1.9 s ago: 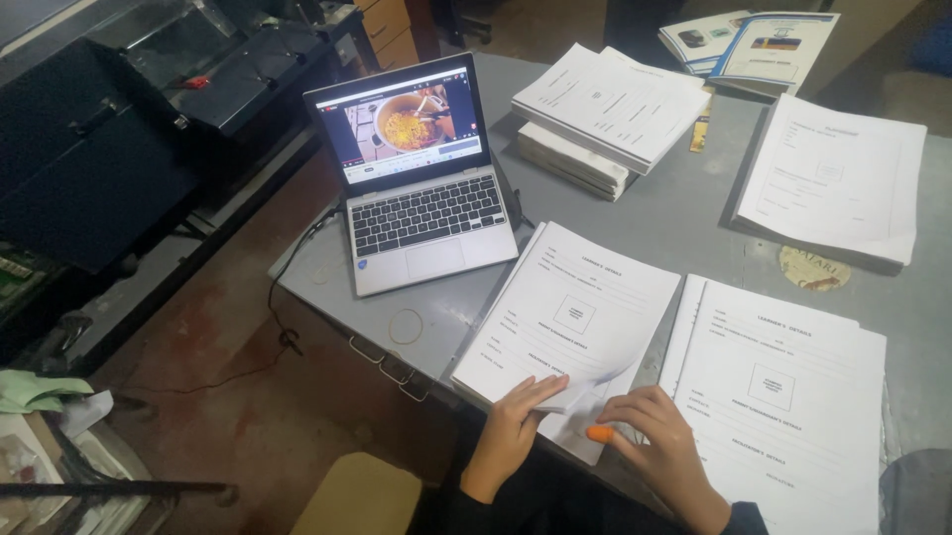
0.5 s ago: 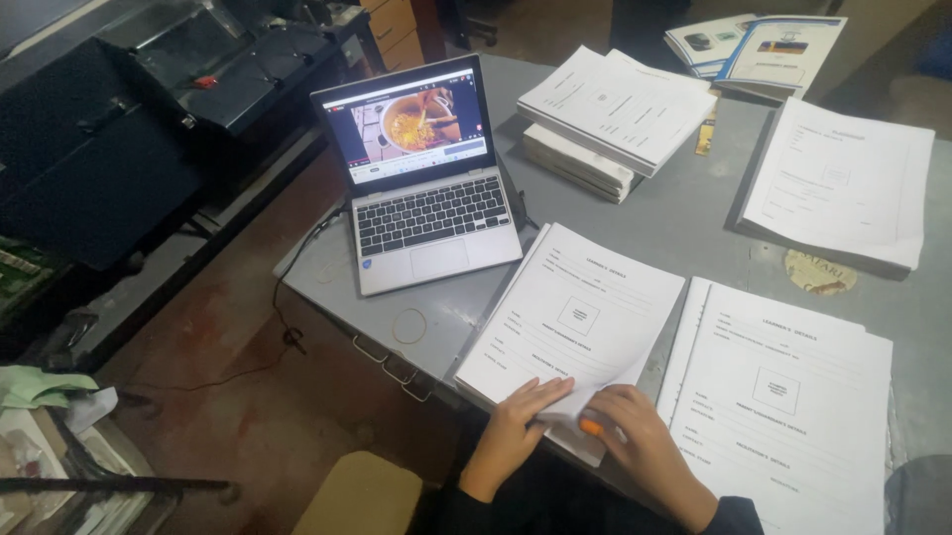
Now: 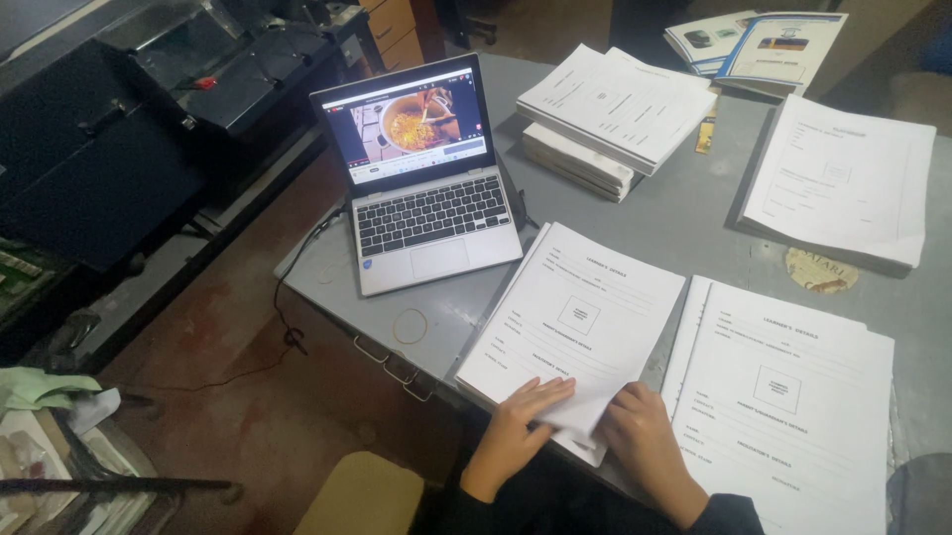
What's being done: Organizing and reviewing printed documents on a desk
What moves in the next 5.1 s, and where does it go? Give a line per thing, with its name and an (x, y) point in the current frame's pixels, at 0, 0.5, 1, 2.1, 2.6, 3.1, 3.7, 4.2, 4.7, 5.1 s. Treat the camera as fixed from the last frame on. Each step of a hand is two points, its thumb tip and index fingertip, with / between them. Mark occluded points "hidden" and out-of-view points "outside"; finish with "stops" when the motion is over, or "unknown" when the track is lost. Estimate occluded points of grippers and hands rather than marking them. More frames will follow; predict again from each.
left hand: (564, 425)/(577, 389) (523, 427)/(572, 385) (561, 427)/(575, 390) (534, 424)/(570, 387) (567, 433)/(574, 389) (524, 431)/(571, 388) (554, 412)/(570, 384) (557, 413)/(572, 388) (554, 407)/(567, 384) (537, 394)/(543, 412)
right hand: (588, 420)/(597, 420) (604, 412)/(606, 403) (587, 426)/(598, 421) (590, 416)/(594, 406) (595, 425)/(606, 427) (606, 419)/(607, 408) (598, 414)/(587, 396) (593, 412)/(589, 400) (605, 403)/(593, 382) (601, 432)/(606, 375)

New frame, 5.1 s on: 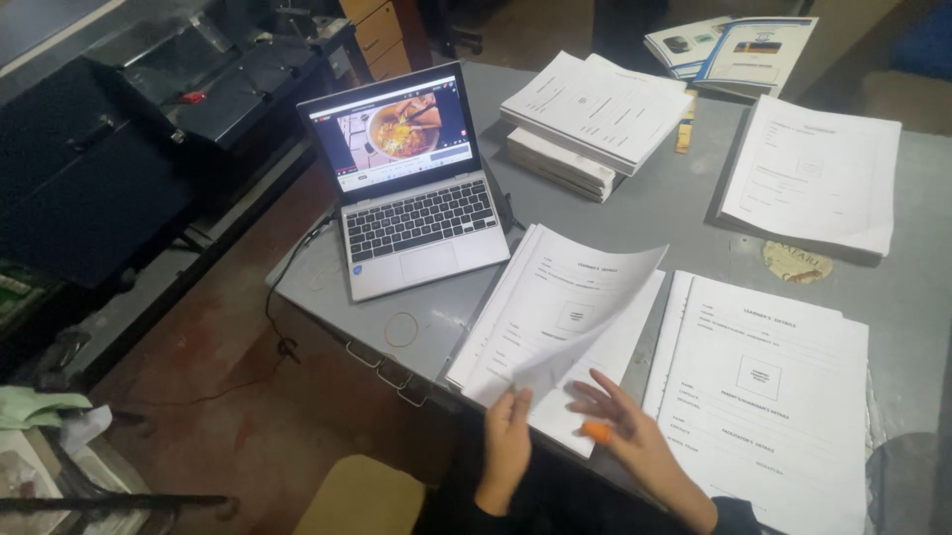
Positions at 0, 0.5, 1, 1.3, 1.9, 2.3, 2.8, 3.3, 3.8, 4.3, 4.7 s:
thin set of printed forms: (568, 327) (604, 341) (742, 345) (752, 401) (760, 395) hidden hidden hidden hidden hidden hidden
stack of white printed forms: (760, 398) (760, 398) (760, 398) (760, 398) (758, 400) (757, 400) (815, 407) (858, 404) (917, 475) (914, 461) (864, 417)
left hand: (528, 390)/(535, 408) (622, 443)/(638, 411) (573, 375)/(566, 346) (574, 378)/(568, 347) (688, 411)/(655, 368) (700, 362)/(663, 356) (722, 403)/(713, 386) (739, 406)/(720, 397) (779, 411)/(793, 389) (724, 392)/(733, 380) (683, 431)/(713, 411)
right hand: (590, 425)/(594, 370) (638, 405)/(624, 390) (796, 468)/(805, 469) (792, 511)/(834, 504) (829, 456)/(861, 437) (832, 459)/(869, 432) (918, 472)/(938, 453) (905, 496)/(921, 480) (951, 519)/outside (944, 508)/outside (878, 481)/(904, 460)

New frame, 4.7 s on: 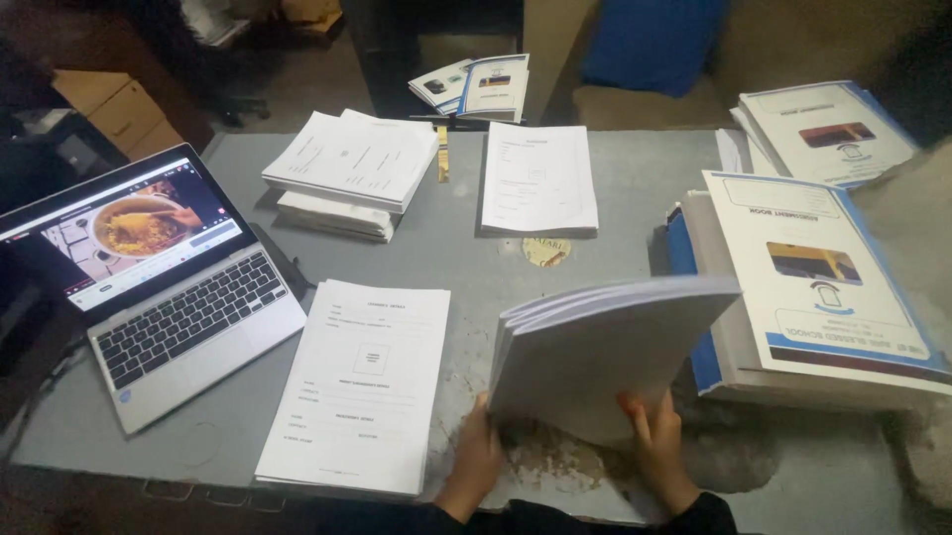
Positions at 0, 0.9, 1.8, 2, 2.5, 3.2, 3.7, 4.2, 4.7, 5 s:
stack of white printed forms: (602, 357) (568, 353) (559, 350) stops
left hand: (491, 425)/(507, 397) (509, 406)/(498, 393) (289, 380)/(283, 346) (294, 386)/(286, 341) (293, 389)/(285, 342) (266, 402)/(262, 366) (230, 509)/(249, 474) (301, 485)/(322, 459) (372, 459)/(376, 446) (376, 471)/(379, 451)
right hand: (629, 401)/(642, 376) (641, 375)/(649, 358) (418, 369)/(443, 340) (418, 363)/(441, 333) (413, 352)/(404, 329) (422, 369)/(435, 345) (443, 372)/(437, 366) (426, 394)/(412, 389) (391, 465)/(384, 449) (390, 487)/(381, 469)

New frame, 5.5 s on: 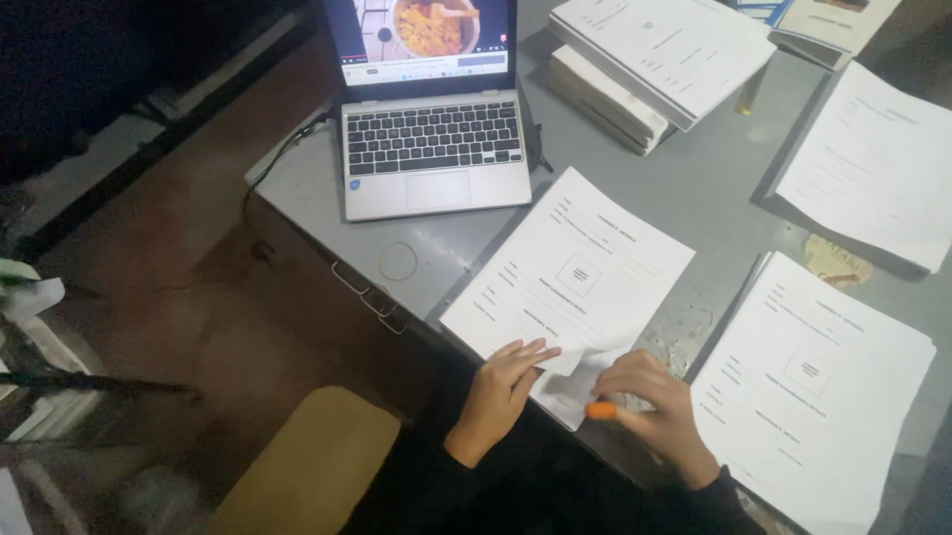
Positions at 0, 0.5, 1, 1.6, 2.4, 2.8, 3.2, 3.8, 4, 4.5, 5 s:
left hand: (534, 368)/(559, 348) (545, 397)/(561, 354) (541, 379)/(562, 354) (528, 369)/(557, 348) (535, 377)/(559, 351) (523, 371)/(556, 351) (542, 391)/(557, 352) (534, 370)/(556, 350) (551, 401)/(558, 356) (535, 367)/(554, 350) (526, 372)/(557, 353)
right hand: (589, 407)/(593, 390) (572, 384)/(570, 371) (566, 401)/(568, 384) (572, 419)/(570, 389) (570, 403)/(566, 382) (578, 395)/(582, 384) (564, 399)/(564, 380) (567, 413)/(575, 392) (576, 389)/(570, 376) (570, 417)/(572, 391) (576, 399)/(574, 387)

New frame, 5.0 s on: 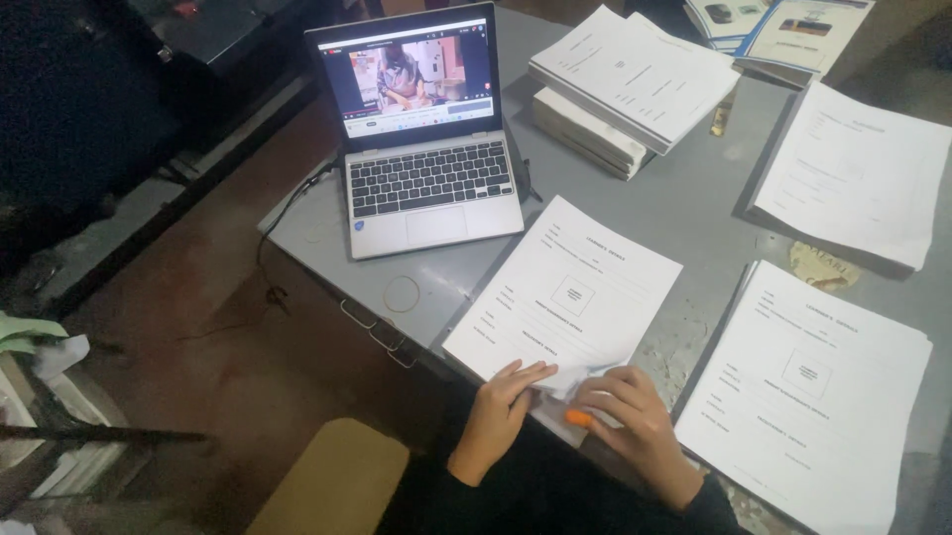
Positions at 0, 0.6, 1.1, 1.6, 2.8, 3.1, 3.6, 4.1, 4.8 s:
left hand: (528, 390)/(555, 368) (537, 387)/(558, 370) (545, 391)/(560, 373) (553, 411)/(559, 374) (537, 370)/(526, 388) (559, 399)/(558, 365) (539, 374)/(545, 372) (531, 377)/(550, 362) (531, 379)/(548, 366)
right hand: (575, 411)/(573, 400) (569, 416)/(582, 404) (576, 417)/(577, 387) (560, 383)/(564, 380) (570, 427)/(572, 394) (568, 395)/(574, 384) (568, 421)/(570, 398) (585, 408)/(585, 396) (583, 414)/(583, 394)

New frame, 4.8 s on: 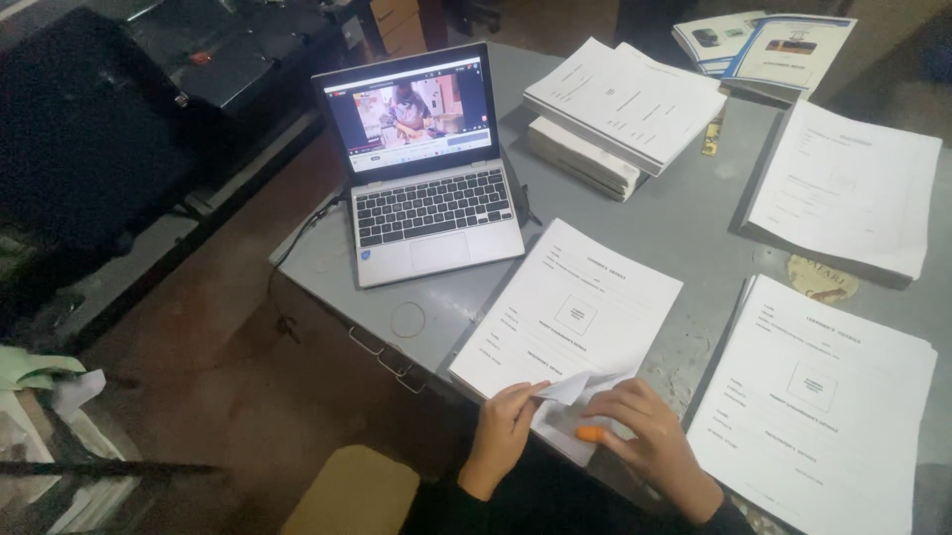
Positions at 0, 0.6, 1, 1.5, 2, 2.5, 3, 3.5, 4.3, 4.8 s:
left hand: (534, 399)/(550, 385) (527, 412)/(558, 384) (557, 432)/(560, 390) (536, 402)/(555, 384) (520, 423)/(557, 385) (537, 403)/(557, 384) (525, 413)/(558, 383) (553, 434)/(563, 389) (558, 437)/(563, 389) (545, 399)/(558, 382)
right hand: (586, 432)/(585, 412) (578, 419)/(582, 406) (570, 435)/(566, 409) (594, 428)/(594, 415) (580, 404)/(581, 395) (567, 438)/(581, 415) (579, 421)/(580, 408) (582, 411)/(579, 408) (581, 412)/(577, 402) (576, 443)/(580, 418)

